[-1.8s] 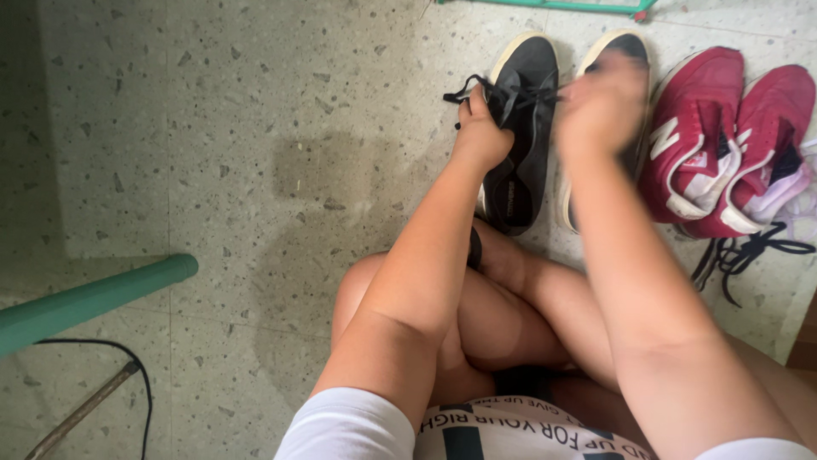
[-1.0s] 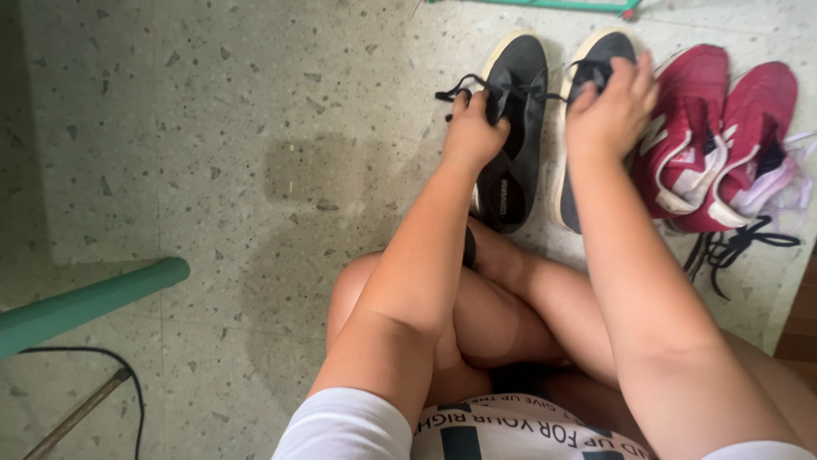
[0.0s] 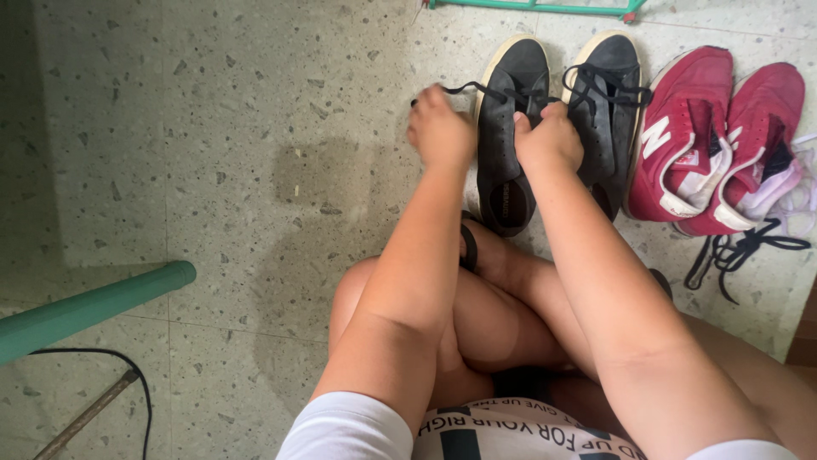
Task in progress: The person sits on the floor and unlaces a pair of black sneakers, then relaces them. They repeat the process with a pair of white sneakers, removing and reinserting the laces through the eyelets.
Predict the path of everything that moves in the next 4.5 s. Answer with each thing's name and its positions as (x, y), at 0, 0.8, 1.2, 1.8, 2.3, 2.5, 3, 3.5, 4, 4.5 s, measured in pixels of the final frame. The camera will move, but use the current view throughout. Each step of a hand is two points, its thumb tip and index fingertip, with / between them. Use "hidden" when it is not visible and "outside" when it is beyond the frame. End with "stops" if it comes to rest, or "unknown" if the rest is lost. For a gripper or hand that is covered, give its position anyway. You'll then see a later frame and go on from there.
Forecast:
black sneaker with cream sole: (507, 135) (512, 126) (516, 124) (515, 124) (515, 123) (516, 124) (511, 129) (524, 131) (516, 128) (513, 132)
black shoelace: (517, 95) (515, 93) (515, 88) (429, 117) (427, 117) (428, 115) (424, 121) (430, 108) (432, 112) (489, 82)
left hand: (458, 116)/(439, 92) (508, 105)/(508, 96) (501, 93)/(496, 86) (511, 107)/(519, 91) (510, 97)/(514, 86) (521, 109)/(521, 94) (484, 100)/(486, 87) (515, 113)/(521, 86) (516, 106)/(518, 95) (465, 71)/(456, 80)
right hand: (519, 117)/(548, 113) (538, 117)/(540, 104) (551, 107)/(553, 100) (533, 112)/(535, 110) (540, 110)/(541, 109) (540, 110)/(541, 109) (539, 114)/(541, 113) (541, 119)/(543, 118) (533, 115)/(534, 112) (554, 116)/(557, 115)

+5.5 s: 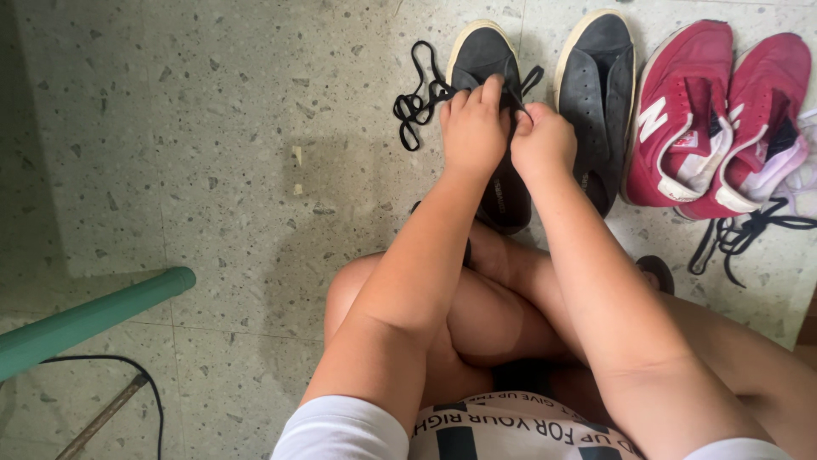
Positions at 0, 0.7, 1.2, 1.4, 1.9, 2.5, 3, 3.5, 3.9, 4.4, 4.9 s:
black sneaker with cream sole: (500, 125) (499, 126) (481, 130) (498, 128) (505, 127) (503, 128) (501, 120) (495, 130) (508, 126) stops
black shoelace: (419, 102) (419, 103) (429, 74) (455, 90) (418, 103) (415, 105) (415, 104) (418, 105) (420, 106) stops
left hand: (503, 110)/(496, 79) (503, 112)/(497, 104) (445, 81)/(437, 97) (433, 71)/(424, 80) (499, 109)/(497, 95) (476, 112)/(473, 105) (503, 125)/(473, 92) (492, 115)/(455, 88) (483, 121)/(453, 87) (486, 123)/(484, 111) (491, 117)/(484, 86)
right hand: (519, 113)/(523, 108) (518, 115)/(522, 113) (515, 109)/(517, 111) (534, 106)/(537, 109) (523, 114)/(526, 111) (530, 109)/(531, 117) (524, 109)/(528, 96) (494, 105)/(495, 96) (564, 72)/(567, 67) (507, 112)/(508, 104) (500, 110)/(501, 107)

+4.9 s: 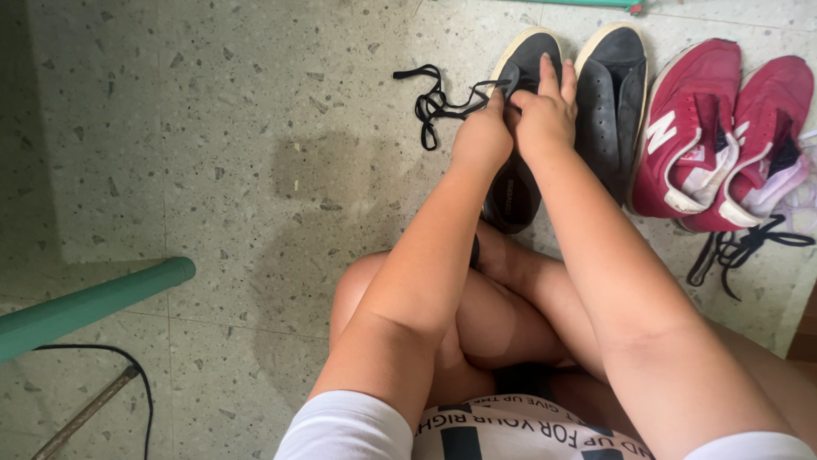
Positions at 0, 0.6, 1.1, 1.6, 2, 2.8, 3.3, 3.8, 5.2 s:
black sneaker with cream sole: (516, 128) (515, 130) (520, 122) (511, 122) (515, 124) (512, 122) (518, 123) (516, 118) (470, 116)
black shoelace: (437, 105) (437, 104) (453, 84) (449, 89) (497, 84) (457, 79) (541, 81) (566, 74) (534, 118)
left hand: (502, 120)/(495, 90) (495, 128)/(490, 83) (476, 123)/(472, 85) (499, 113)/(489, 93) (482, 123)/(480, 89) (492, 118)/(489, 89) (488, 120)/(487, 92) (494, 117)/(489, 87) (503, 144)/(508, 135)
right hand: (510, 114)/(512, 111) (528, 108)/(524, 109) (596, 108)/(600, 90) (510, 111)/(510, 96) (610, 90)/(600, 83) (521, 99)/(521, 99) (621, 90)/(629, 78) (531, 106)/(554, 77) (532, 169)/(529, 171)

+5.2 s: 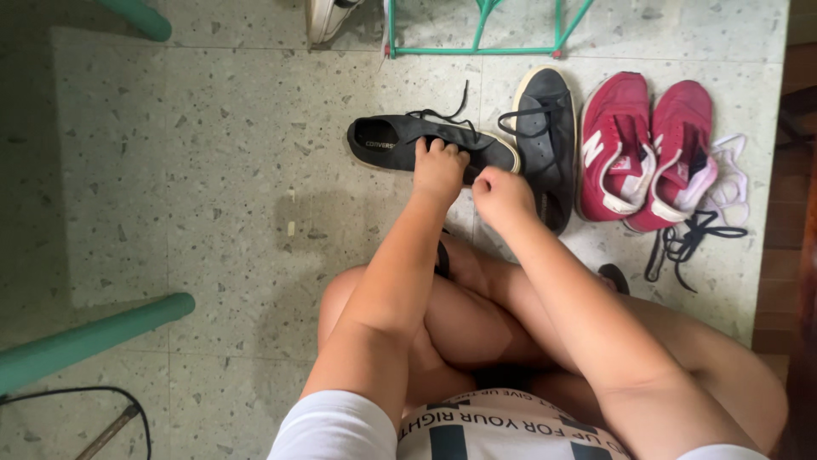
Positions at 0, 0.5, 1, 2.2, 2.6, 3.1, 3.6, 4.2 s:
black sneaker with cream sole: (428, 143) (481, 167) (482, 178) (433, 144) (446, 142) (426, 136) (449, 135) (390, 113)
black shoelace: (477, 138) (517, 213) (503, 215) (481, 228) (481, 154) (508, 186) (480, 145) (460, 205)
left hand: (459, 165)/(462, 157) (504, 197)/(493, 184) (497, 208)/(491, 196) (451, 160)/(444, 150) (467, 167)/(465, 154) (446, 149)/(439, 140) (467, 157)/(465, 141) (410, 128)/(402, 116)
right hand: (482, 181)/(481, 184) (528, 233)/(525, 229) (507, 232)/(520, 214) (517, 229)/(525, 216) (474, 166)/(484, 170) (539, 219)/(547, 220) (474, 156)/(482, 158) (486, 187)/(491, 186)

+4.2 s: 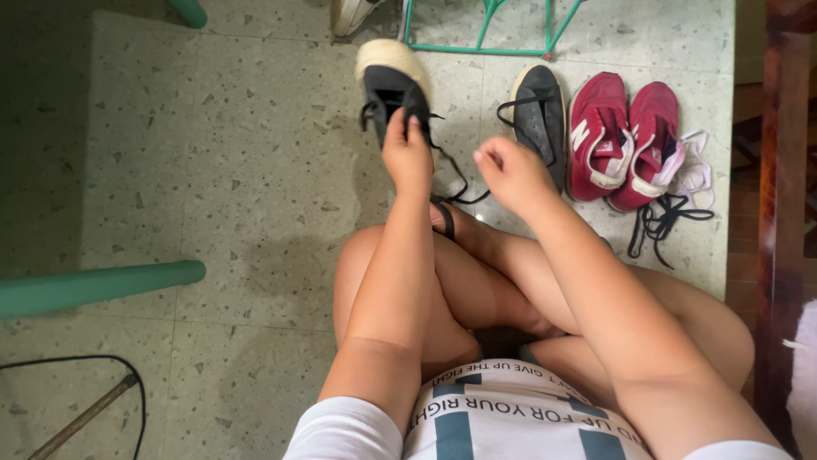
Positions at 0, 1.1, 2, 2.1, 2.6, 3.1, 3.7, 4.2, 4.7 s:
black sneaker with cream sole: (396, 105) (417, 114) (429, 109) (423, 105) (435, 106) (439, 112) (424, 91) (427, 87) (425, 95)
black shoelace: (457, 176) (461, 175) (456, 162) (465, 169) (484, 199) (471, 190) (475, 202) (469, 184) (455, 198)
left hand: (412, 118)/(406, 109) (428, 122)/(422, 114) (436, 131)/(435, 113) (431, 128)/(427, 113) (446, 127)/(443, 113) (445, 132)/(444, 120) (441, 100)/(434, 89) (440, 80)/(432, 74) (442, 95)/(437, 86)
right hand: (479, 159)/(483, 160) (480, 199)/(498, 206) (461, 155)/(472, 160) (482, 187)/(494, 193) (489, 144)/(493, 125) (474, 152)/(481, 152) (549, 148)/(554, 150) (469, 171)/(475, 148) (460, 200)/(464, 201)

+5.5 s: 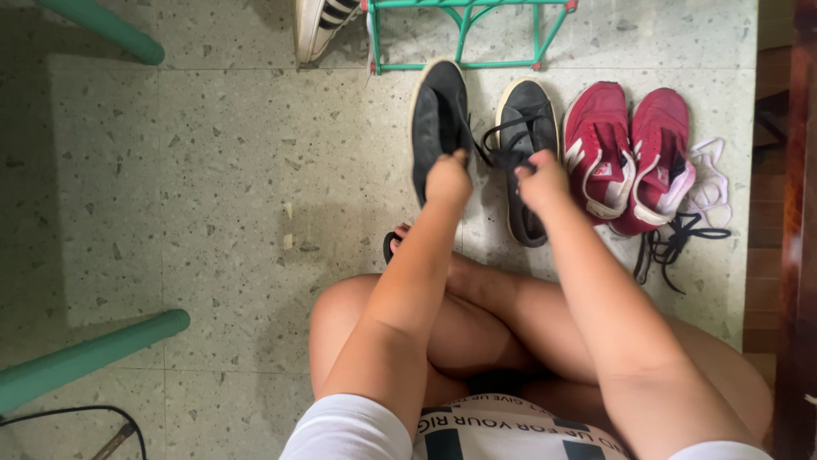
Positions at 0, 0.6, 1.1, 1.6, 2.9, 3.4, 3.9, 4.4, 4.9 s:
black sneaker with cream sole: (442, 130) (460, 173) stops
black shoelace: (508, 153) (646, 147) (812, 173) (720, 220) hidden hidden hidden (657, 262) (657, 262)
green wire shoe rack: (462, 28) (462, 28) (462, 28) (462, 28) outside outside outside outside outside
left hand: (461, 168)/(464, 156) (622, 176)/(616, 129) (742, 193)/(734, 168) (666, 206)/(671, 171) outside (423, 5)/outside outside outside (281, 35)/(279, 29)
right hand: (518, 167)/(528, 160) (649, 158)/(657, 143) (786, 182)/(799, 176) (729, 204)/(736, 197) outside outside outside (447, 16)/(460, 5) (449, 35)/(473, 18)

